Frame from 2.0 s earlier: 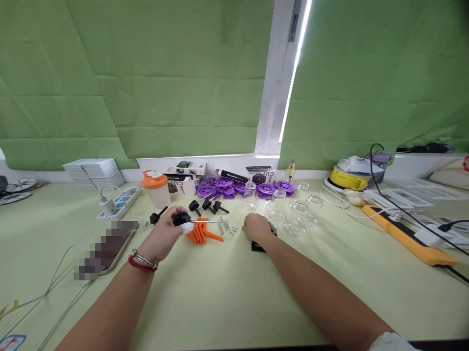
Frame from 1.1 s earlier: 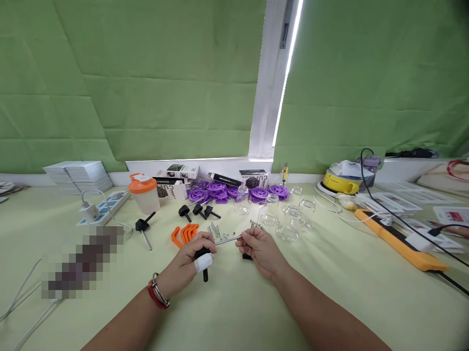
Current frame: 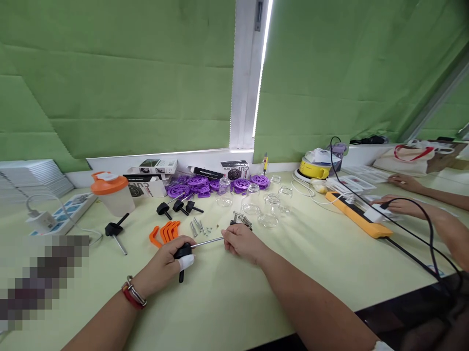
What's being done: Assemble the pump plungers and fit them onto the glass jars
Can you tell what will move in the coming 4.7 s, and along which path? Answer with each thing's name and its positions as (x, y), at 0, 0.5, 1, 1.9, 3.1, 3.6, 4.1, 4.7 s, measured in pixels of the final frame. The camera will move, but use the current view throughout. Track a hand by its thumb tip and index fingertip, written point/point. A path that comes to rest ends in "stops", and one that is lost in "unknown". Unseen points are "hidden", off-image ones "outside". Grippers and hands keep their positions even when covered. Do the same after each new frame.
black pump head with metal rod: (185, 251) (185, 251) (184, 249) (184, 250) (184, 249) (185, 250) (142, 212) (146, 212)
left hand: (193, 255)/(197, 248) (193, 255)/(197, 248) (192, 255)/(196, 248) (192, 256)/(196, 249) (193, 256)/(196, 248) (192, 258)/(196, 247) (146, 208)/(145, 202) (140, 210)/(138, 204)

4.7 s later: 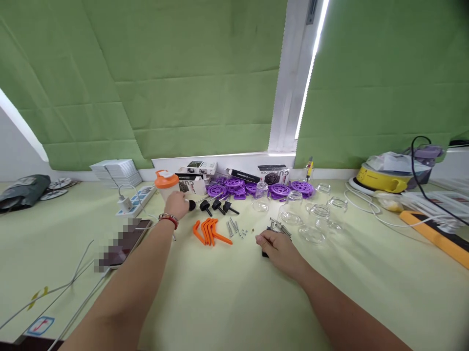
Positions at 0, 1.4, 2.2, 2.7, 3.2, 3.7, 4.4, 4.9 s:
black pump head with metal rod: hidden (211, 230) (222, 241) stops
left hand: (186, 202)/(185, 197) (211, 219)/(219, 222) (232, 245)/(231, 241) stops
right hand: (257, 236)/(268, 249) (255, 224)/(255, 226) (259, 235)/(259, 233) (258, 236)/(257, 236) (256, 237)/(260, 245) (257, 234)/(261, 249) stops

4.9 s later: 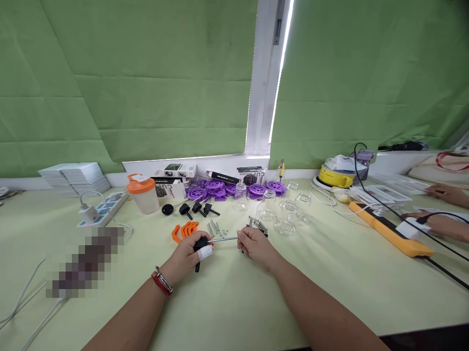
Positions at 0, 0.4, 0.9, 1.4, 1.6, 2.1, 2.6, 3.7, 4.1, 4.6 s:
black pump head with metal rod: (202, 243) (202, 242) (201, 241) (202, 243) (202, 242) (202, 243) (200, 240) (180, 207) stops
left hand: (213, 247)/(212, 244) (212, 246)/(211, 243) (211, 245)/(211, 242) (212, 247)/(212, 243) (212, 247)/(212, 243) (212, 247)/(212, 243) (209, 241)/(208, 237) (178, 208)/(179, 204) (185, 207)/(187, 199) (230, 252)/(231, 238)
right hand: (237, 231)/(240, 246) (236, 234)/(238, 238) (236, 234)/(238, 236) (237, 232)/(240, 244) (237, 232)/(241, 247) (236, 236)/(239, 240) (239, 231)/(239, 236) (257, 217)/(254, 217) (256, 241)/(255, 240) (247, 257)/(245, 253)

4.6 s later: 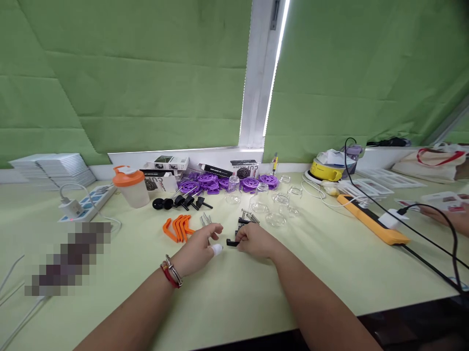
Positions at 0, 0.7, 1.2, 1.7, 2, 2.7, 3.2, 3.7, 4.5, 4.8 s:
black plastic pump handle: (232, 243) (220, 243) (217, 240) stops
left hand: (222, 245)/(224, 231) (223, 241)/(223, 241) (221, 242)/(220, 240) (221, 242)/(220, 239) (222, 243)/(221, 239) (222, 242)/(223, 240) (222, 242)/(223, 239) (221, 242)/(219, 239) stops
right hand: (239, 249)/(237, 246) (243, 225)/(239, 222) (250, 216)/(244, 218) (251, 217)/(248, 221) (250, 216)/(248, 221) (224, 235)/(220, 238) (224, 235)/(219, 238) (251, 208)/(245, 207) (252, 213)/(246, 213) (249, 212)/(245, 213)

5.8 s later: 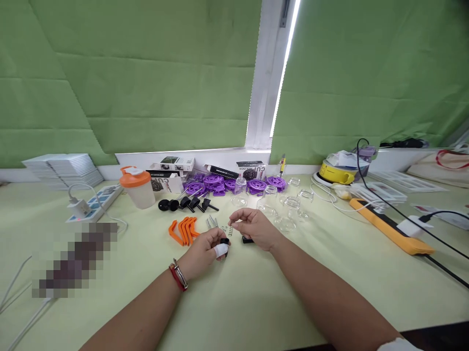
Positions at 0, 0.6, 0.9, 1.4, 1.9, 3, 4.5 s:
black plastic pump handle: (225, 244) (225, 244) (223, 246) (208, 267) (201, 264) hidden hidden
black plastic pump handle: (248, 240) (248, 240) (248, 240) (248, 240) (249, 242) (230, 251) (228, 251)
small metal spring: (231, 230) (224, 236) hidden hidden hidden hidden hidden
left hand: (229, 247)/(227, 244) (229, 247)/(228, 245) (226, 248)/(226, 247) (213, 257)/(207, 259) unknown
right hand: (233, 225)/(232, 219) (229, 241)/(226, 241) (231, 245)/(225, 248) (257, 224)/(252, 223) (255, 248)/(250, 242) (257, 220)/(253, 222) (254, 222)/(251, 226)

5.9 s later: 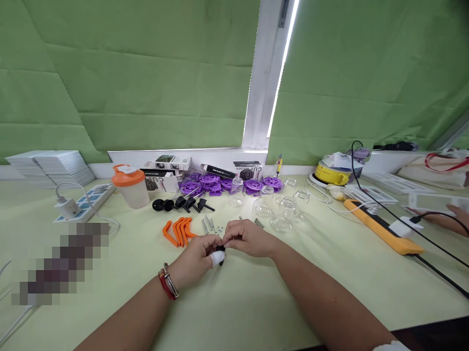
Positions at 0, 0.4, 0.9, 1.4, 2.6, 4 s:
black plastic pump handle: (221, 253) (221, 252) (222, 253) (221, 252) (219, 255) (205, 264)
left hand: (224, 254)/(223, 256) (225, 254)/(222, 256) (225, 254)/(222, 256) (224, 254)/(222, 256) (219, 253)/(223, 256) (205, 241)/(208, 246)
right hand: (227, 245)/(221, 247) (262, 210)/(257, 212) (267, 224)/(260, 223) (233, 228)/(227, 221) (220, 261)/(219, 248) (246, 229)/(245, 227)

